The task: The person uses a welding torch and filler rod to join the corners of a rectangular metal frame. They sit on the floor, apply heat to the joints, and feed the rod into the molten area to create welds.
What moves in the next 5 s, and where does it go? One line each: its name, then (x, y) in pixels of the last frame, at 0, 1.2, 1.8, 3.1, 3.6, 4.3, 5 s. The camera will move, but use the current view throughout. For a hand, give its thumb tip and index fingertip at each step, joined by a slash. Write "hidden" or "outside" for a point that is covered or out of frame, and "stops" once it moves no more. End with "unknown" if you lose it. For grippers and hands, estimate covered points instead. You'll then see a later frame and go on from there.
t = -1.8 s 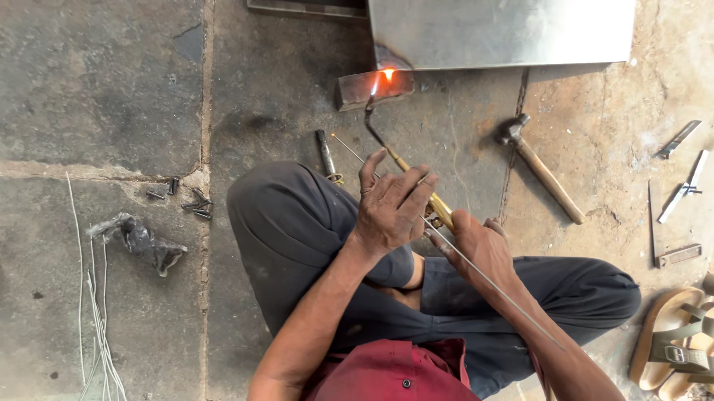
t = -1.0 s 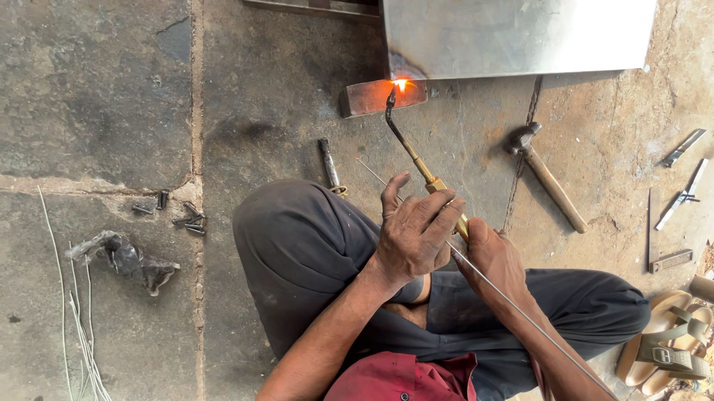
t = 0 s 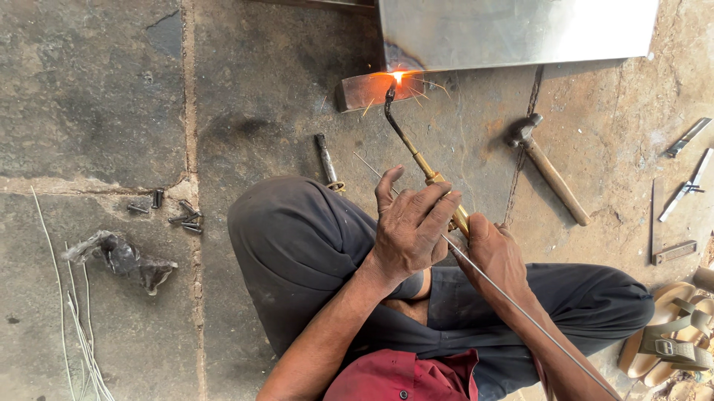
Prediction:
brass welding torch: (436, 182) (423, 194) (418, 188) (516, 161) (462, 170) stops
thin metal filler rod: (457, 250) (269, 181) (269, 178) (287, 205) (307, 203) (305, 195) (301, 197)
left hand: (445, 210)/(456, 192) (282, 143)/(266, 114) (295, 131)/(279, 110) (324, 163)/(309, 147) (325, 170)/(310, 155) (324, 163)/(309, 150) (321, 164)/(309, 153)
right hand: (452, 242)/(473, 231) (454, 238)/(411, 248) (449, 232)/(408, 242) (563, 212)/(509, 234) (513, 206)/(476, 233) (507, 206)/(474, 234) (503, 204)/(474, 233)

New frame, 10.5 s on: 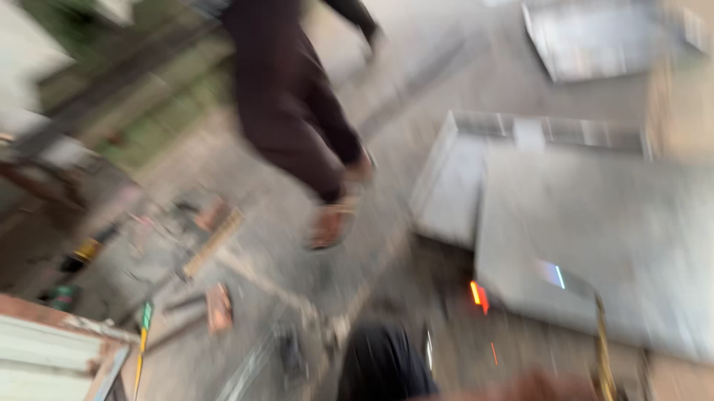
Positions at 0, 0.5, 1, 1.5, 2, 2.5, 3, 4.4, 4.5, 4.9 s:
brass welding torch: (605, 373) outside outside outside outside outside outside outside outside outside
thin metal filler rod: hidden (393, 245) (383, 247) (381, 252) (375, 253) (385, 250) (386, 252) (387, 251) (387, 254) (392, 265)
left hand: (580, 386)/(582, 372) (400, 250)/(411, 247) (388, 246)/(392, 245) (392, 250)/(394, 247) (390, 254)/(393, 251) (410, 256)/(414, 254) (411, 258)/(415, 256) (411, 255)/(414, 256) (407, 253)/(413, 256) (415, 264)/(418, 260)
right hand: (593, 355)/(554, 362) outside outside outside outside outside outside outside outside outside

